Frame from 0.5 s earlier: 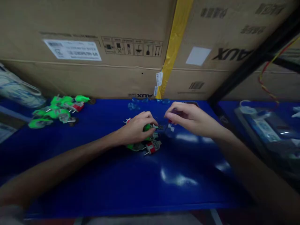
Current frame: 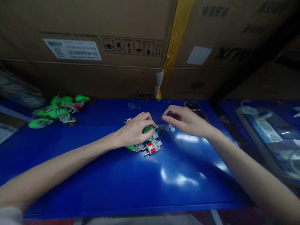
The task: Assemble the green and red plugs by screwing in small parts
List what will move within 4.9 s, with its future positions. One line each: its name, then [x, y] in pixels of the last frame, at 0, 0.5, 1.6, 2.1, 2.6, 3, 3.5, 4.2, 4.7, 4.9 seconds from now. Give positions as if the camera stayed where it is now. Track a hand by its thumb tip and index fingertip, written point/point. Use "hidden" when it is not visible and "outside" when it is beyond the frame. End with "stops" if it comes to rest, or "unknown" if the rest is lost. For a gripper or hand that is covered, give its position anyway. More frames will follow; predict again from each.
small dark screwdriver: [169, 119] [173, 114] [169, 114] [164, 116] [164, 115] [163, 115] [159, 117] stops
left hand: [154, 130]/[156, 130] [159, 134]/[159, 130] [149, 139]/[151, 134] [147, 140]/[152, 138] [147, 139]/[156, 138] stops
right hand: [162, 118]/[163, 121] [165, 114]/[166, 118] [162, 116]/[162, 118] [157, 117]/[158, 120] [156, 117]/[157, 120] [155, 117]/[156, 121] [154, 120]/[152, 119] [156, 119]/[155, 120] [158, 121]/[153, 122] [158, 120]/[156, 120]

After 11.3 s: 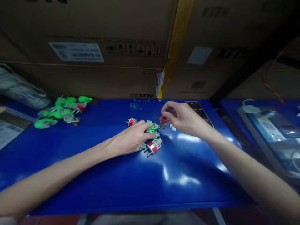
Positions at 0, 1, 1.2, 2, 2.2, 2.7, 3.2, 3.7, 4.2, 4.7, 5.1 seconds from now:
right hand: [164, 113]/[162, 117] [164, 119]/[159, 121] [162, 115]/[161, 117] [163, 115]/[159, 115] [162, 118]/[158, 120] [165, 115]/[162, 118] [166, 115]/[160, 115] [165, 115]/[165, 118] [165, 118]/[160, 122] [164, 120]/[157, 122] [164, 113]/[161, 116]

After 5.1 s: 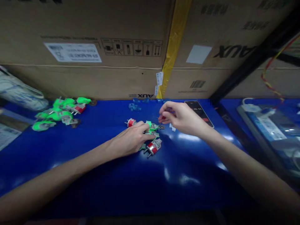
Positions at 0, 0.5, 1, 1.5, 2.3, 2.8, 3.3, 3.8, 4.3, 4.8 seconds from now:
right hand: [163, 114]/[161, 116] [164, 118]/[160, 121] [163, 121]/[158, 124] [162, 117]/[160, 117] [162, 119]/[159, 118] [163, 115]/[162, 116] [162, 115]/[160, 116] [161, 117]/[160, 116] [163, 115]/[163, 115] [165, 118]/[162, 119]

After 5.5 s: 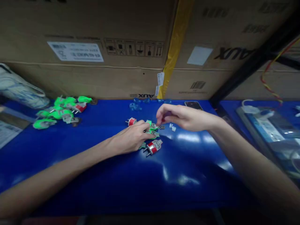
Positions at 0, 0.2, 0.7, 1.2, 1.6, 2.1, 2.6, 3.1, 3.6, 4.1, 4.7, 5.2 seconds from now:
right hand: [165, 120]/[158, 121] [163, 118]/[161, 118] [160, 120]/[158, 120] [163, 116]/[161, 118] [162, 120]/[158, 120] [162, 116]/[161, 117] [162, 117]/[159, 119] [163, 114]/[161, 115] [163, 117]/[161, 120] [163, 119]/[160, 118] [162, 113]/[163, 113] [162, 119]/[158, 120]

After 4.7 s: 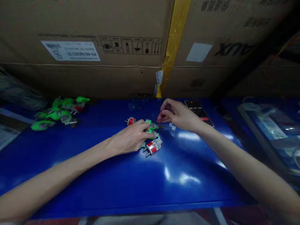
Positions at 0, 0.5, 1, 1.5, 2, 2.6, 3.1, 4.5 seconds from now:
small dark screwdriver: [164, 113] [162, 115] [165, 114] [162, 115] [164, 114] [179, 111] [176, 119] [164, 110]
left hand: [148, 137]/[156, 138] [147, 137]/[157, 138] [148, 137]/[156, 138] [147, 137]/[157, 138] [148, 138]/[156, 138] [148, 137]/[156, 137] [149, 137]/[155, 135] [150, 137]/[152, 133]
right hand: [162, 112]/[162, 112] [161, 119]/[157, 120] [162, 114]/[165, 114] [161, 117]/[161, 117] [161, 113]/[162, 114] [176, 103]/[174, 102] [170, 126]/[172, 124] [159, 109]/[158, 110]

